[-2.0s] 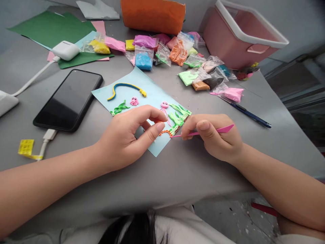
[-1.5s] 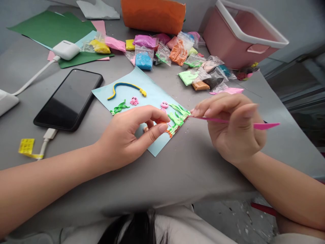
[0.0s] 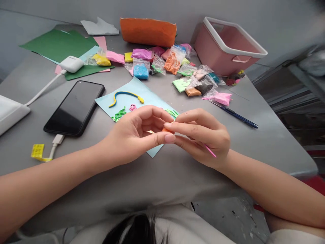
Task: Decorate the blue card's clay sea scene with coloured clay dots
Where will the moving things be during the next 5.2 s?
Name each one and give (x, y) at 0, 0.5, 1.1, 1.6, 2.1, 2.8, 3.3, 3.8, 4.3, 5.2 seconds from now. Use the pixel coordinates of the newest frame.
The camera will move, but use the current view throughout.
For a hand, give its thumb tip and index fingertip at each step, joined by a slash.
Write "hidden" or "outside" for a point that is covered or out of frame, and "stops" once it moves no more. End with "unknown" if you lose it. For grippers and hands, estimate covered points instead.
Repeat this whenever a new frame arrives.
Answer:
pink clay sculpting tool: (207, 148) hidden (219, 108) (202, 139) (204, 131) (207, 126) (230, 108) (202, 127) (196, 142) (187, 143)
orange clay lump: (168, 130) hidden (178, 101) (157, 126) (156, 122) (154, 124) (147, 117) (147, 117) (147, 117) (148, 120)
left hand: (179, 141)/(172, 127) (152, 96)/(149, 106) (155, 117)/(151, 112) (167, 137)/(159, 124) (161, 124)/(153, 121) (157, 120)/(161, 116) (158, 120)/(151, 112) (151, 110)/(154, 121) (158, 121)/(152, 118) (157, 123)/(154, 121)

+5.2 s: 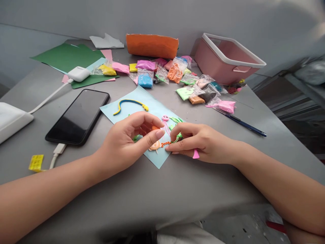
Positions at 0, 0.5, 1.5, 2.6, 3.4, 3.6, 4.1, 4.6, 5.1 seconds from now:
pink clay sculpting tool: (196, 153) (195, 151) (208, 139) (214, 128) (218, 157) (220, 160) (225, 151) (223, 153) (219, 150)
orange clay lump: (156, 129) (156, 129) (158, 134) (159, 137) (171, 146) (171, 143) (171, 142) (171, 143) hidden
left hand: (165, 132)/(162, 130) (166, 133)/(161, 130) (166, 138)/(165, 135) (166, 141)/(166, 141) (171, 149)/(178, 129) (173, 148)/(176, 131) (171, 144)/(172, 134) (172, 145)/(172, 134) (167, 139)/(173, 129)
right hand: (176, 149)/(167, 153) (175, 150)/(170, 150) (196, 134)/(190, 152) (242, 103)/(194, 134) (178, 145)/(172, 145) (178, 147)/(173, 147) (180, 141)/(175, 142) (180, 144)/(178, 145) (184, 138)/(177, 138)

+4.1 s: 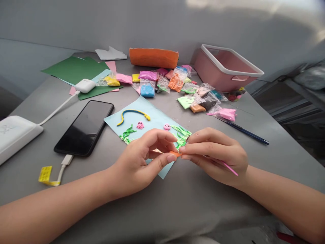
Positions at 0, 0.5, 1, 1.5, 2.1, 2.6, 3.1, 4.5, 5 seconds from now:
pink clay sculpting tool: (227, 167) (226, 168) (222, 164) (225, 166) (231, 180) (240, 175) (234, 173) (212, 159) (201, 150)
orange clay lump: (175, 155) (176, 155) hidden hidden hidden hidden hidden hidden (161, 144)
left hand: (176, 157)/(176, 146) (176, 158)/(175, 146) (171, 152)/(176, 142) (174, 152)/(178, 155) (188, 165)/(176, 143) (184, 153)/(172, 142) (183, 154)/(174, 144) (168, 140)/(168, 143) (166, 146)/(170, 146)
right hand: (184, 154)/(179, 156) (184, 157)/(182, 158) (187, 151)/(181, 151) (187, 154)/(182, 154) (187, 162)/(176, 158) (292, 203)/(209, 179) (295, 216)/(204, 177) (186, 164)/(192, 166) (191, 156)/(189, 161)

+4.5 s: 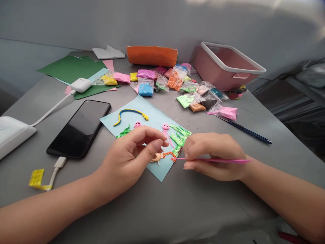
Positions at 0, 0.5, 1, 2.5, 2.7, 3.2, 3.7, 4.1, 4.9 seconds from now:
pink clay sculpting tool: (213, 161) (201, 151) (200, 152) (227, 184) (227, 182) (227, 181) (234, 174) (233, 178) (236, 181)
orange clay lump: hidden (158, 145) (158, 146) (173, 163) (174, 164) (173, 164) hidden hidden hidden
left hand: (165, 140)/(165, 144) (163, 147)/(168, 147) (160, 149)/(167, 148) (173, 164)/(173, 145) (173, 165)/(174, 146) (173, 164)/(172, 145) (170, 157)/(179, 160) (177, 162)/(173, 150) (181, 160)/(170, 151)
right hand: (185, 167)/(192, 168) (191, 157)/(188, 162) (192, 158)/(187, 163) (181, 163)/(176, 166) (183, 162)/(179, 167) (182, 166)/(177, 167) (193, 155)/(186, 159) (182, 163)/(181, 163) unknown

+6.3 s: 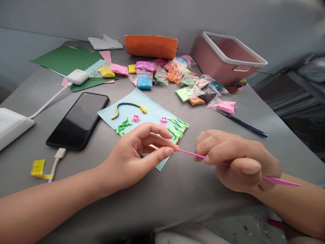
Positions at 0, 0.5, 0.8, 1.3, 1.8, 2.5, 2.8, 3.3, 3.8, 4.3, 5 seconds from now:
pink clay sculpting tool: (231, 165) (210, 152) (207, 151) (204, 149) (232, 146) (229, 177) (232, 171) (229, 169) (220, 157) (224, 166) (222, 179)
left hand: (176, 149)/(169, 142) (167, 136)/(161, 137) (166, 136)/(163, 137) (166, 139)/(165, 140) (173, 146)/(166, 139) (177, 163)/(171, 142) (176, 154)/(170, 144) (177, 153)/(174, 147) (172, 141)/(171, 142) (176, 152)/(181, 159) (179, 159)/(180, 163)
right hand: (245, 166)/(205, 171) (186, 145)/(192, 161) (182, 142)/(189, 159) (181, 142)/(188, 158) (211, 130)/(192, 139) (178, 158)/(172, 158) (182, 152)/(178, 153) (183, 153)/(179, 154) (184, 146)/(180, 148) (180, 156)/(179, 156) (192, 163)/(171, 152)

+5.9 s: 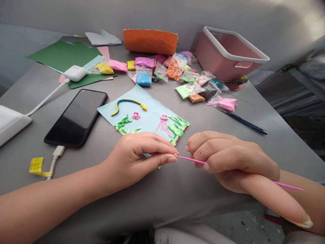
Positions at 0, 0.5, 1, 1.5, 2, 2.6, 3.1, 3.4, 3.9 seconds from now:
pink clay sculpting tool: (234, 170) (231, 169) (205, 149) (201, 149) (201, 149) (213, 129) (208, 160) (211, 159) (211, 156)
left hand: (175, 158)/(180, 161) (176, 163)/(179, 160) (161, 137)/(168, 139) (160, 136)/(168, 131) (159, 136)/(165, 134) (160, 138)/(166, 136) (160, 136)/(165, 133) (161, 136)/(166, 133) (161, 136)/(167, 138)

